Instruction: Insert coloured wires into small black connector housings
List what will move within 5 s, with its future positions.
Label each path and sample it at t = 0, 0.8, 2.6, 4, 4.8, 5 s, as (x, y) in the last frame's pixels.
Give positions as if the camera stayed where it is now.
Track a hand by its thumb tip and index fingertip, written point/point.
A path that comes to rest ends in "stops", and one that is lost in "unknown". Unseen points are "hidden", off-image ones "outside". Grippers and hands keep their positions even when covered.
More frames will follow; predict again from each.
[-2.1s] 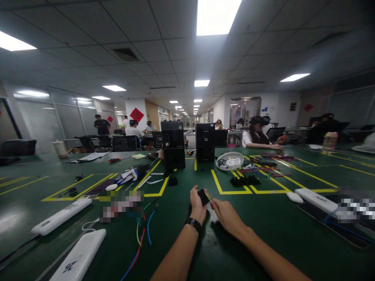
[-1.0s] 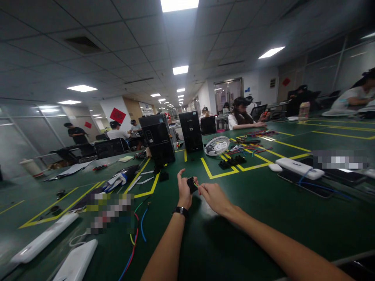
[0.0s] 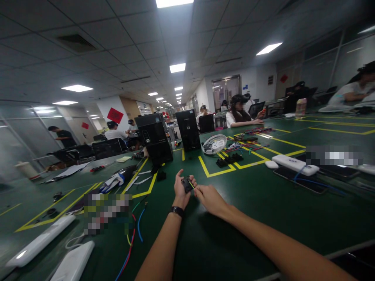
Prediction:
black connector housing: (187, 185) (189, 185) (184, 175) (169, 174) stops
short green wire: (192, 185) (193, 184) hidden (141, 216) stops
left hand: (185, 176)/(183, 170) (185, 176)/(184, 172) (196, 179)/(199, 176) (205, 189)/(208, 187) (191, 176)/(191, 175) (195, 177)/(194, 175)
right hand: (196, 189)/(195, 197) (197, 188)/(197, 193) (184, 172)/(186, 174) (159, 180)/(163, 182) (195, 184)/(193, 176) (229, 179)/(222, 175)

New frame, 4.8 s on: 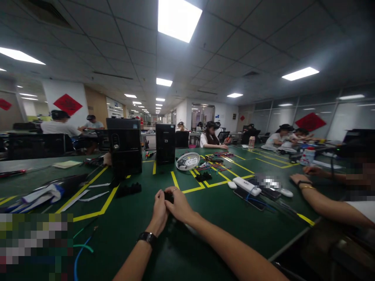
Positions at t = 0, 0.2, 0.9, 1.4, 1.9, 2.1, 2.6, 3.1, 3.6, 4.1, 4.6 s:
black connector housing: (169, 197) (170, 202) (169, 201) (166, 201) (168, 200) (168, 200) (171, 201) (173, 203) stops
short blue wire: hidden hidden (244, 189) (172, 196) (175, 197) (175, 197) (177, 197) stops
left hand: (162, 192)/(162, 190) (167, 193)/(166, 191) (163, 192)/(168, 192) (159, 191)/(165, 191) (165, 192)/(167, 191) (166, 193)/(168, 191) (168, 193)/(171, 192) (169, 194)/(172, 194) (170, 193)/(173, 194) (169, 193)/(173, 193) (174, 194)/(175, 194)
right hand: (167, 201)/(166, 192) (200, 197)/(194, 192) (243, 187)/(242, 188) (174, 197)/(174, 197) (176, 197)/(176, 199) (176, 197)/(177, 199) (177, 199)/(175, 196) (178, 199)/(173, 199) (179, 201)/(171, 200) (179, 200)/(173, 196) (182, 201)/(175, 199)

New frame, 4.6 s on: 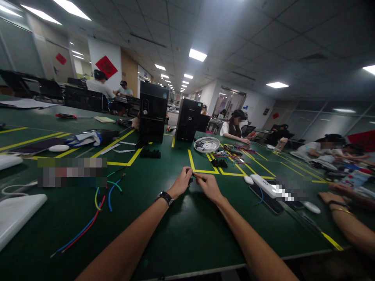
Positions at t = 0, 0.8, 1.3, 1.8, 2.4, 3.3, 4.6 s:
black connector housing: (190, 178) (179, 175) (180, 174) (180, 173) (167, 168) (171, 157) (166, 154)
short blue wire: (195, 175) (187, 176) (185, 175) (186, 175) (184, 176) hidden (116, 190)
left hand: (193, 169)/(193, 170) (177, 164)/(183, 167) (180, 168)/(181, 164) (181, 167)/(181, 162) (167, 163)/(168, 159) (190, 171)/(194, 165) unknown
right hand: (198, 178)/(192, 174) (191, 176)/(188, 183) (187, 181)/(184, 185) (189, 179)/(184, 185) (189, 179)/(187, 189) (169, 156)/(171, 153) (157, 161)/(156, 162)

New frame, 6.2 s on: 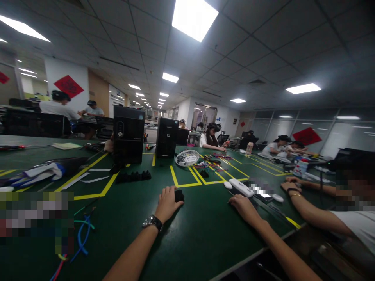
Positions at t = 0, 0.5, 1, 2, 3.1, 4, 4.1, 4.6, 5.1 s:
black connector housing: (179, 196) (169, 188) (171, 187) (174, 188) (175, 189) (177, 190) (177, 190) (179, 190) (180, 192)
short blue wire: (213, 192) (176, 185) (179, 186) (180, 189) (182, 187) (182, 187) (182, 187) (184, 188) (184, 190)
left hand: (181, 201)/(179, 190) (176, 193)/(170, 182) (178, 192)/(169, 181) (171, 184)/(176, 180) (176, 196)/(175, 176) (178, 196)/(182, 181) (178, 196)/(183, 181) (180, 196)/(185, 181) (179, 199)/(185, 183)
right hand: (233, 203)/(228, 204) (177, 185)/(176, 186) (181, 187)/(180, 187) (180, 190)/(178, 193) (182, 188)/(185, 193) (182, 189)/(184, 194) (182, 189)/(185, 194) (184, 189)/(188, 195) (184, 191)/(189, 197)

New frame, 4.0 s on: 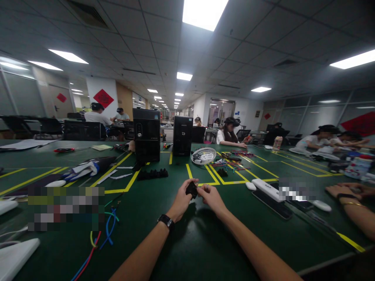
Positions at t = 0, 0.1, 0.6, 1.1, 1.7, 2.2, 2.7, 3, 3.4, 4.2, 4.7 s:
black connector housing: (192, 190) (192, 190) (194, 190) (195, 192) (193, 192) (184, 193) (187, 194) (182, 194) (178, 191) (185, 190) (175, 171)
short blue wire: (198, 187) (198, 186) (200, 188) (200, 190) (197, 189) (190, 197) (196, 192) (188, 198) (188, 199) hidden hidden
left hand: (194, 196)/(197, 180) (194, 196)/(198, 181) (195, 196)/(200, 180) (194, 199)/(201, 182) (189, 182)/(192, 180) (182, 185)/(184, 183) (183, 185)/(185, 180) (177, 185)/(177, 180) (171, 183)/(169, 177) (173, 179)/(173, 176) (146, 175)/(146, 165)
right hand: (198, 189)/(200, 194) (198, 189)/(200, 194) (199, 189)/(204, 195) (200, 191)/(205, 198) (198, 188)/(200, 195) (192, 198)/(191, 204) (197, 190)/(195, 199) (189, 199)/(189, 206) (191, 199)/(191, 208) (187, 194)/(184, 187) (178, 173)/(176, 170)

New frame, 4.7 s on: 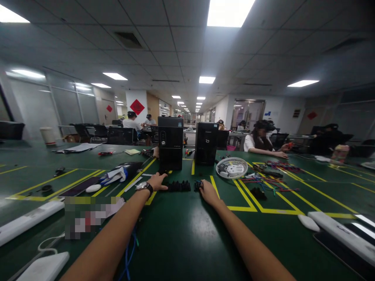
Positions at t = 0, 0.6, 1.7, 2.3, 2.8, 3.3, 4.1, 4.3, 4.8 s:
black connector housing: (176, 187) (191, 188) (208, 193) stops
black connector housing: (186, 187) (200, 189) (219, 194) stops
black connector housing: (198, 186) (208, 189) (231, 196) stops
black connector housing: (167, 187) (183, 188) (197, 192) stops
black connector housing: (258, 193) (258, 193) (258, 193) (258, 193) (258, 193) (241, 202) (204, 222) stops
bunch of coloured wires: (130, 251) (130, 251) (115, 276) outside outside (311, 277) stops
left hand: (168, 189)/(168, 177) (185, 192)/(185, 185) (149, 238)/(149, 217) (255, 247)/(256, 236) (255, 236)/(264, 230) (216, 225)/(213, 217) (201, 214)/(204, 212) stops
right hand: (202, 189)/(200, 185) (213, 191)/(210, 187) (206, 228)/(204, 221) (260, 255)/(252, 249) (279, 219)/(276, 208) unknown

